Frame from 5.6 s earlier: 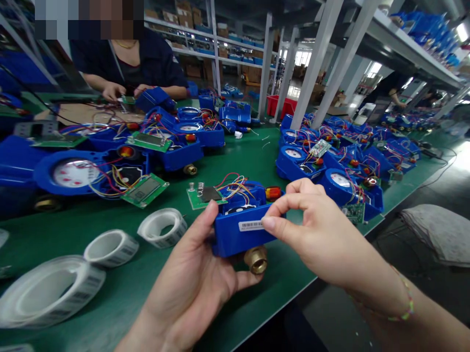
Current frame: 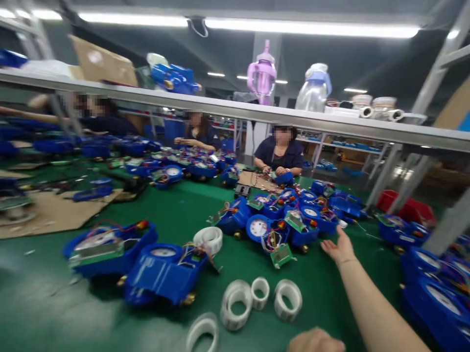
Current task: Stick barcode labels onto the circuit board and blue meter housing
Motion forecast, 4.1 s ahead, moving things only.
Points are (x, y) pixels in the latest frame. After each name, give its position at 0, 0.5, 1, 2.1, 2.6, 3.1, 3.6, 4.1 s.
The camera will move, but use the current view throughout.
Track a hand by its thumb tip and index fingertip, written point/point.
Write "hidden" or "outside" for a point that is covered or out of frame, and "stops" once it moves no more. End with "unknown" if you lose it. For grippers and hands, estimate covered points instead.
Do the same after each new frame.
blue water meter housing with white dial: (317, 219) (305, 216) (347, 245) (365, 330) (356, 328) (374, 343) stops
green wired circuit board: hidden hidden hidden outside outside (408, 323) (402, 314) (408, 331)
right hand: (335, 228)/(331, 236) (328, 218)/(323, 218) (363, 248)/(364, 254) outside outside (444, 333)/(464, 297) (445, 335)/(451, 301) outside/(468, 328)

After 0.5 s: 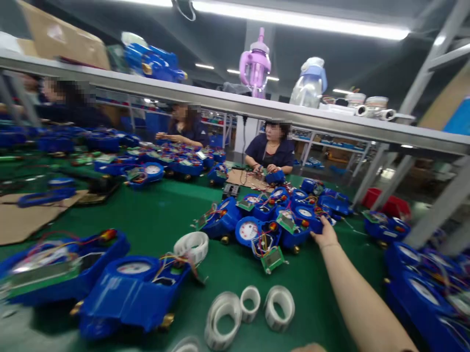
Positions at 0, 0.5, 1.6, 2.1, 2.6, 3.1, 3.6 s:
blue water meter housing with white dial: (309, 218) (356, 250) (380, 349) (370, 346) outside stops
green wired circuit board: hidden hidden outside outside outside (431, 339) outside
right hand: (334, 221)/(328, 220) (374, 255)/(374, 261) outside outside outside outside outside

